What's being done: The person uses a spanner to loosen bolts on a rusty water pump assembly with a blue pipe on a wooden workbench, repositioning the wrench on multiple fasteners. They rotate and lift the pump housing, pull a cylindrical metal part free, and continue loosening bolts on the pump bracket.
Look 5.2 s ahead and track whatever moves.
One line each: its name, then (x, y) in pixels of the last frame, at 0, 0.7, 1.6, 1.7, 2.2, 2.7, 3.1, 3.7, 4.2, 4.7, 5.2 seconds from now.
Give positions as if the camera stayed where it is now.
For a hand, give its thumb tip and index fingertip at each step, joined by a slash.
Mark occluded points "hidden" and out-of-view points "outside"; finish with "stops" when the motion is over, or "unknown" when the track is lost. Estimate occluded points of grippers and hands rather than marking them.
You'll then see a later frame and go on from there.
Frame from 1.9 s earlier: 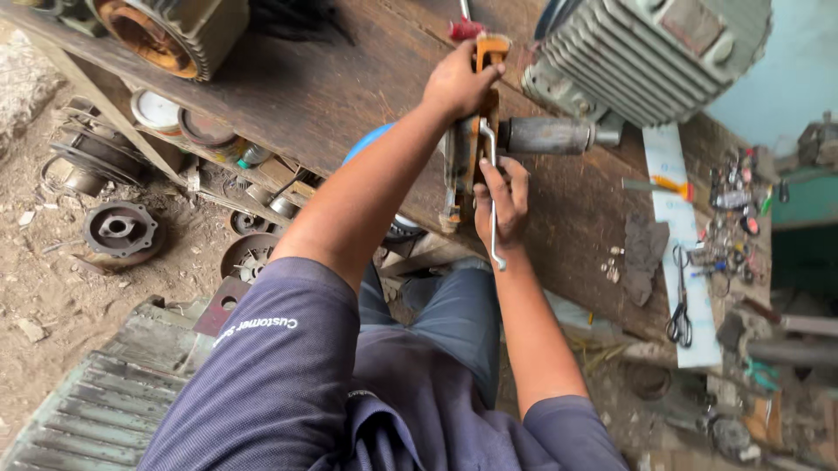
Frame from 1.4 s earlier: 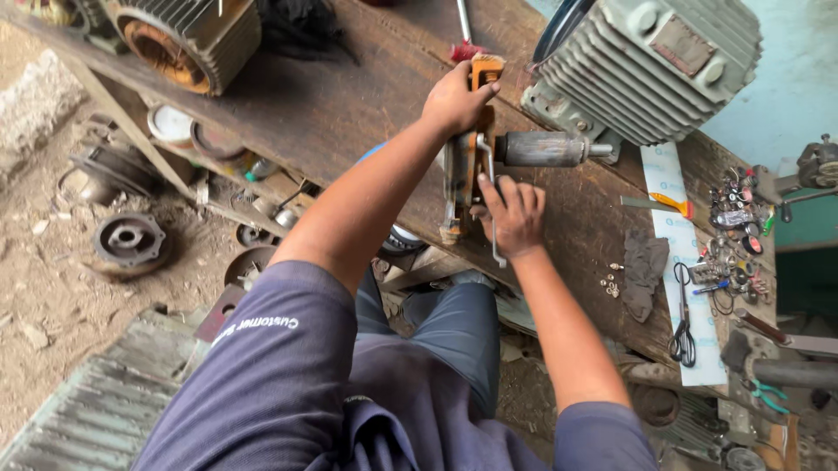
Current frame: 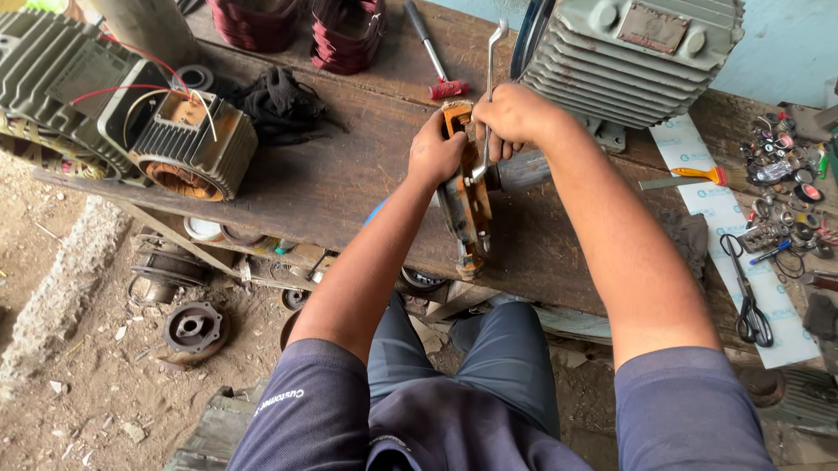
silver offset ring spanner: (488, 101) (464, 105) (515, 117) (497, 111) (483, 129) (533, 227) (504, 123) (473, 114) (477, 114) (490, 242) (523, 125)
right hand: (480, 113)/(482, 137) (457, 115)/(464, 139) (500, 114)/(503, 137) (481, 109)/(489, 133) (461, 150)/(476, 162) (509, 230)/(511, 219) (498, 127)/(498, 137) (462, 104)/(468, 123) (464, 100)/(468, 120) (483, 255)/(485, 244) (523, 112)/(519, 124)

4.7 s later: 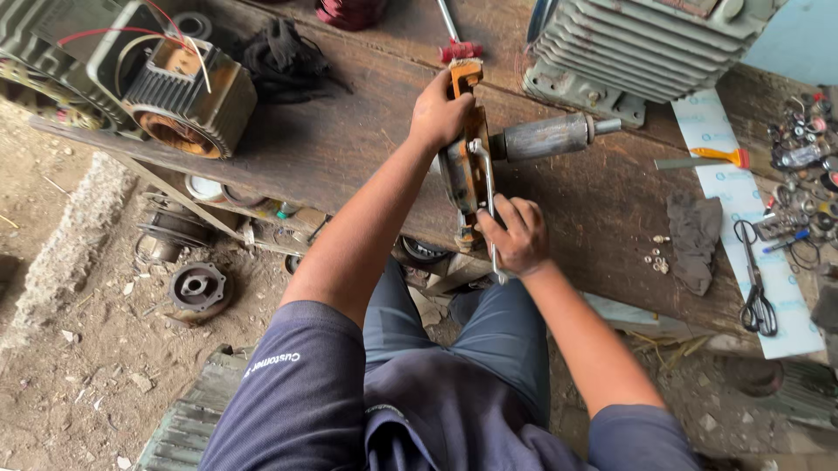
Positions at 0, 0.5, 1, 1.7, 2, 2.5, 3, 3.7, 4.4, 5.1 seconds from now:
silver offset ring spanner: (491, 209) (533, 84) (485, 76) (476, 75) (490, 212) (525, 202) (522, 79) (514, 191) (540, 185) (501, 73)
right hand: (483, 223)/(485, 212) (534, 69)/(529, 83) (471, 53)/(475, 74) (458, 50)/(461, 67) (484, 216)/(480, 210) (513, 217)/(510, 206) (525, 59)/(524, 65) (490, 157)/(496, 155) (540, 202)/(537, 188) (490, 31)/(494, 52)

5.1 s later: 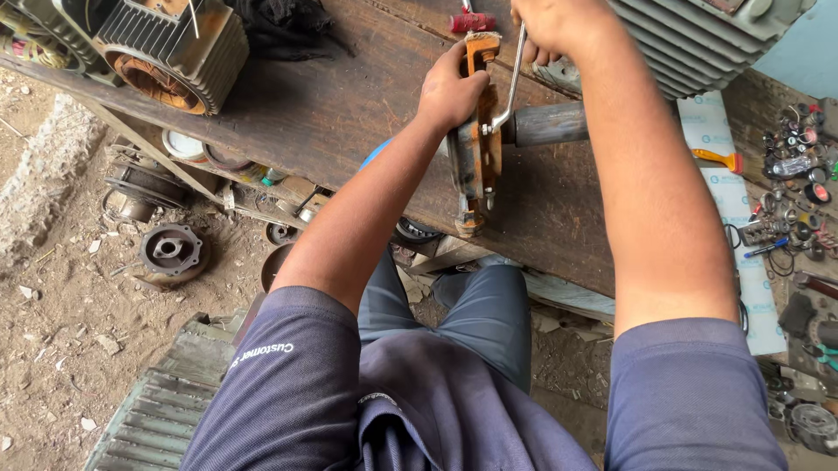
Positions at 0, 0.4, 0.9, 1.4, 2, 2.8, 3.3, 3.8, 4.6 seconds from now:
silver offset ring spanner: (520, 50) (503, 53) (498, 194) (494, 192) (496, 198) (515, 54) (506, 57) (495, 199) (592, 94)
right hand: (515, 2)/(514, 26) (499, 7)/(499, 31) (490, 223)/(486, 212) (473, 207)/(486, 181) (482, 183)/(487, 168) (490, 29)/(507, 73) (483, 34)/(496, 73) (479, 170)/(484, 173) (562, 95)/(546, 104)

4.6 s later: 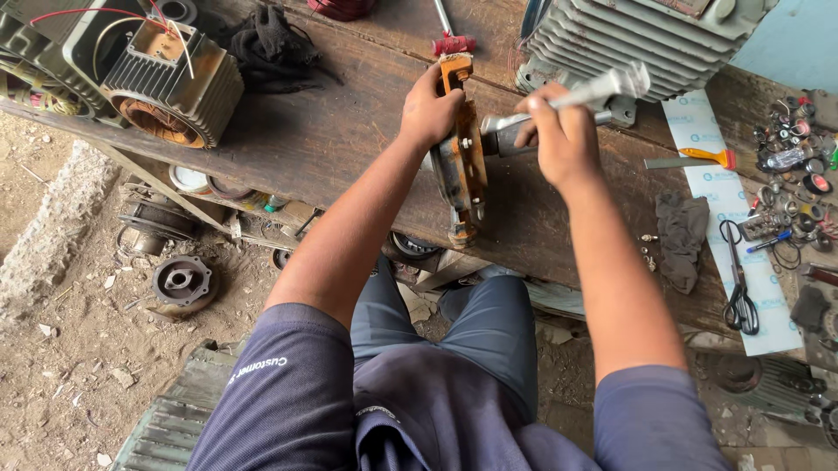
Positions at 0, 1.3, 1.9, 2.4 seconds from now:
silver offset ring spanner: (563, 101) (499, 201) (495, 71) (473, 69)
right hand: (534, 103)/(521, 113) (492, 198)/(490, 185) (488, 55)/(492, 74) (465, 48)/(471, 83)

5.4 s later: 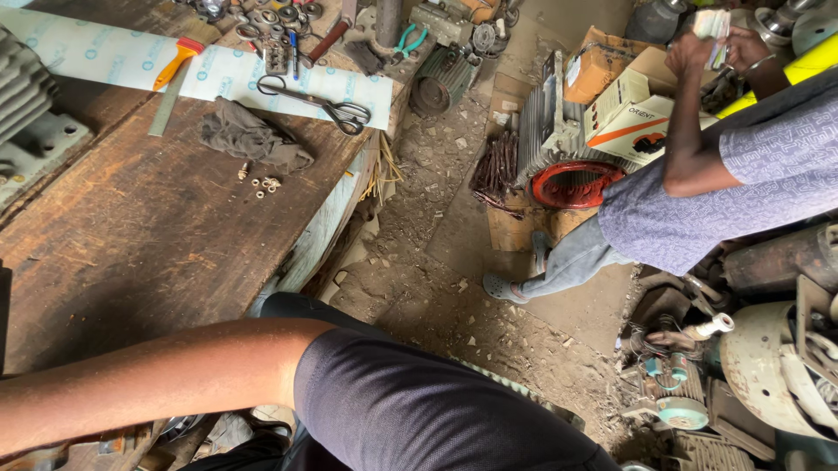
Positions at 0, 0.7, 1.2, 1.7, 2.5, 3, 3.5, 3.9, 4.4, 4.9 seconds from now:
silver offset ring spanner: hidden hidden hidden hidden outside (43, 372) outside outside (30, 435) (65, 402)
left hand: (181, 341)/(198, 342) (137, 367)/(156, 366) (111, 314)/(131, 316) outside outside outside outside outside outside outside

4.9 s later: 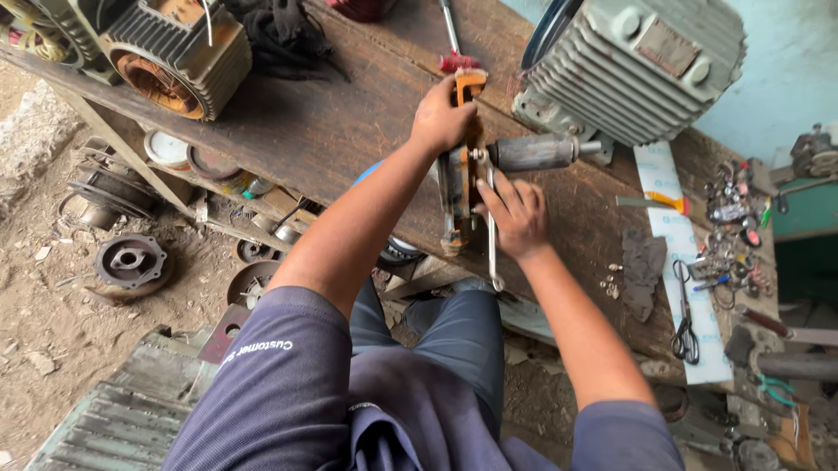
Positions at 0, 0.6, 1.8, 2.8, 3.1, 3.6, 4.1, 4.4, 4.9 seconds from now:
silver offset ring spanner: (491, 220) (519, 86) (509, 217) (501, 84) (506, 84) (512, 213) (560, 236) (576, 218) (576, 218)
left hand: (478, 99)/(468, 65) (481, 99)/(469, 66) (482, 101)/(470, 70) (483, 99)/(472, 69) (481, 101)/(467, 68) (483, 102)/(472, 75) (477, 109)/(473, 79) (481, 106)/(474, 73) (485, 116)/(468, 75)
right hand: (481, 204)/(482, 182) (500, 98)/(497, 112) (495, 213)/(503, 198) (465, 57)/(487, 98) (480, 55)/(496, 98) (497, 226)/(501, 214) (555, 248)/(551, 230) (535, 204)/(536, 190) (489, 157)/(490, 150)

